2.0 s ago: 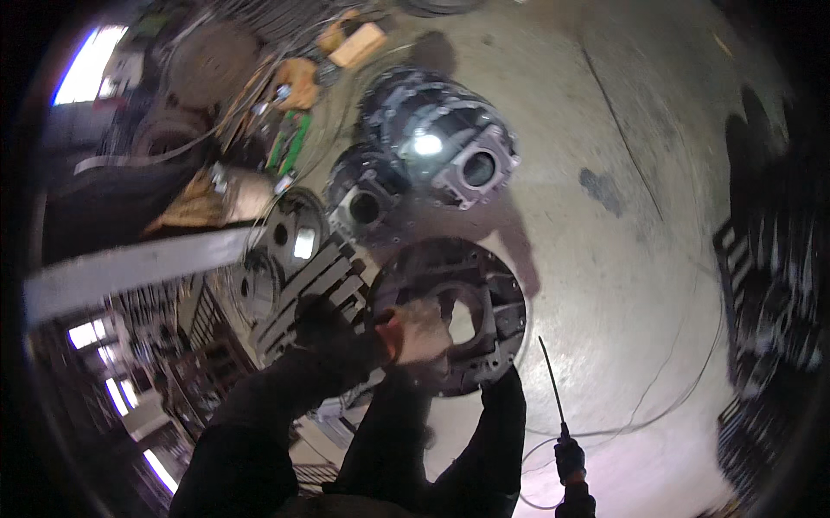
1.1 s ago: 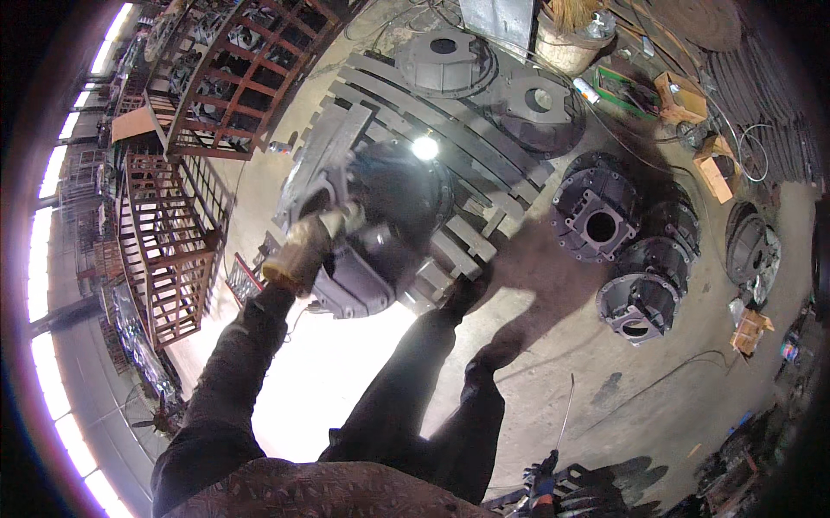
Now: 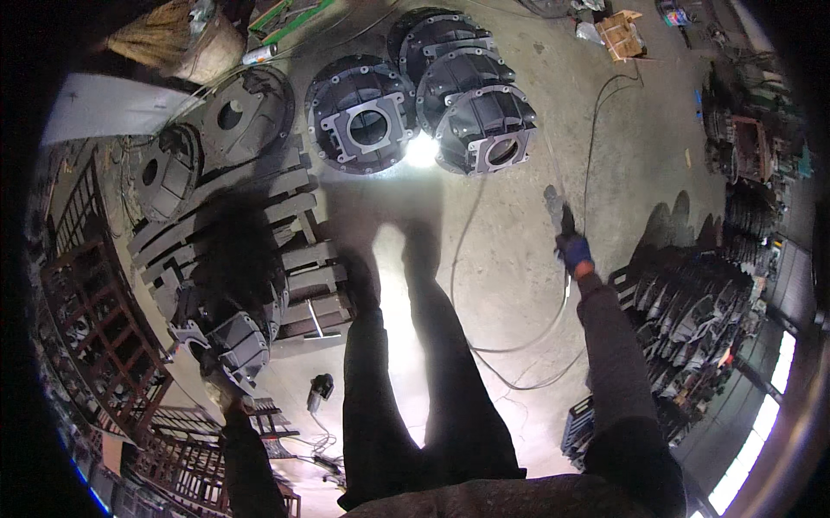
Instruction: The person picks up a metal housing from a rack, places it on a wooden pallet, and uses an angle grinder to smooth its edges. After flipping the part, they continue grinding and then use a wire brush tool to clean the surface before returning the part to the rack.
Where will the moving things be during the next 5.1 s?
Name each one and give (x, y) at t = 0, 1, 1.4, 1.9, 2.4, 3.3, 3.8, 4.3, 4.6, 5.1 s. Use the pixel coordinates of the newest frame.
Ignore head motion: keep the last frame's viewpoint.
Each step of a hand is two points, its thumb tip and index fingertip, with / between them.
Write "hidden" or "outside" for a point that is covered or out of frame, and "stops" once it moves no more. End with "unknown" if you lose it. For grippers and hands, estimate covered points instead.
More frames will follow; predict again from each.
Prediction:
dark metal bell housing: (228, 343) (233, 318) stops
long-nozzle air blow gun with hose: (567, 220) (542, 172) (563, 171) (536, 229) (472, 232) (511, 232) (537, 228) (504, 243) (500, 231) (526, 232)
left hand: (214, 360)/(212, 350) (368, 305)/(371, 313) (377, 305)/(374, 308) (362, 324)/(359, 323) (324, 341)/(322, 337) (385, 305)/(381, 294) (436, 277)/(428, 266) (380, 205)/(407, 222) (383, 202)/(398, 211) (365, 178)/(373, 191)
right hand: (554, 234)/(555, 241) (549, 189)/(549, 189) (558, 189)/(557, 193) (530, 245)/(530, 252) (479, 247)/(481, 247) (513, 247)/(512, 250) (534, 246)/(532, 249) (511, 258)/(506, 261) (506, 253)/(502, 256) (524, 243)/(519, 248)

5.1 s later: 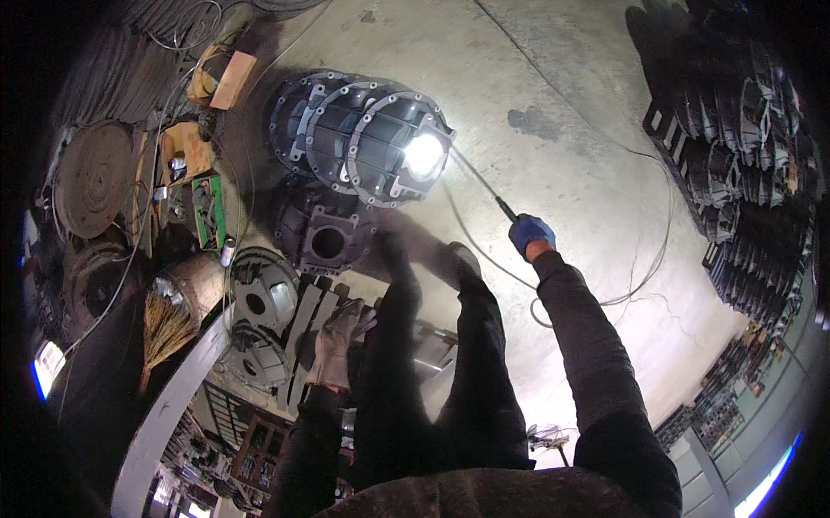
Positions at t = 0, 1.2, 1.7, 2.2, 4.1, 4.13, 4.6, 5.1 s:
dark metal bell housing: (399, 149) (399, 149) (399, 149) (399, 149) (492, 459) (492, 466) (466, 470) (387, 421)
long-nozzle air blow gun with hose: (504, 208) (524, 49) (377, 98) (333, 126) hidden hidden hidden hidden
left hand: (344, 312)/(361, 303) (403, 371)/(367, 320) (428, 325)/(429, 317) (424, 347)/(433, 342) (609, 427)/(602, 410) (598, 433)/(600, 412) (595, 414)/(597, 406) (518, 474)/(523, 467)
right hand: (509, 224)/(512, 227) (535, 47)/(536, 47) (390, 86)/(378, 84) (346, 134)/(329, 124) (486, 461)/(481, 452) (488, 468)/(483, 459) (464, 473)/(456, 466) (392, 424)/(379, 419)

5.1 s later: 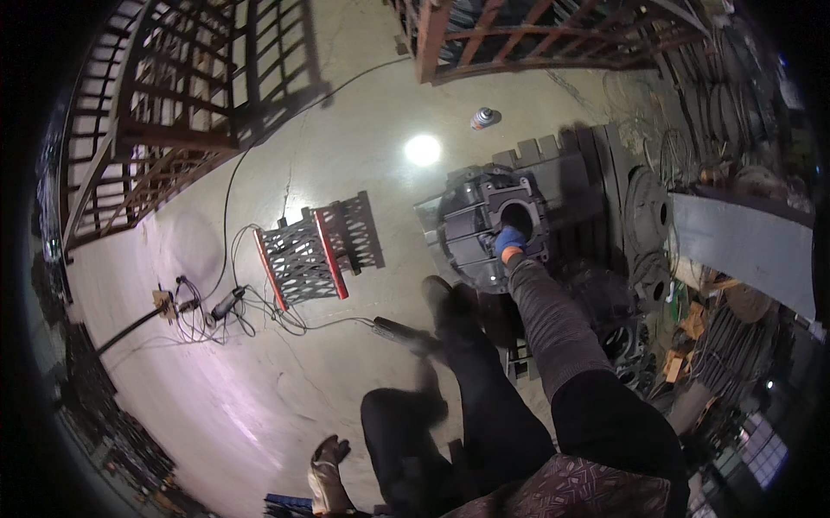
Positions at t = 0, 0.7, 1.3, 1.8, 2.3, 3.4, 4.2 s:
dark metal bell housing: (493, 228) (503, 229) (518, 216) stops
angle grinder: (405, 335) (405, 335) (405, 335) (405, 335) (405, 335) (420, 326) (397, 407)
left hand: (340, 442)/(335, 437) (525, 231)/(518, 232) (502, 267)/(512, 265) (511, 249)/(535, 256) (424, 243)/(438, 244) (421, 242)/(400, 237) (372, 400)/(400, 403)
right hand: (486, 232)/(503, 218) (488, 250)/(490, 246) (498, 253)/(504, 249) (461, 301)/(469, 291) (355, 234)/(363, 232) (403, 321)/(401, 324) (343, 407)/(377, 394)

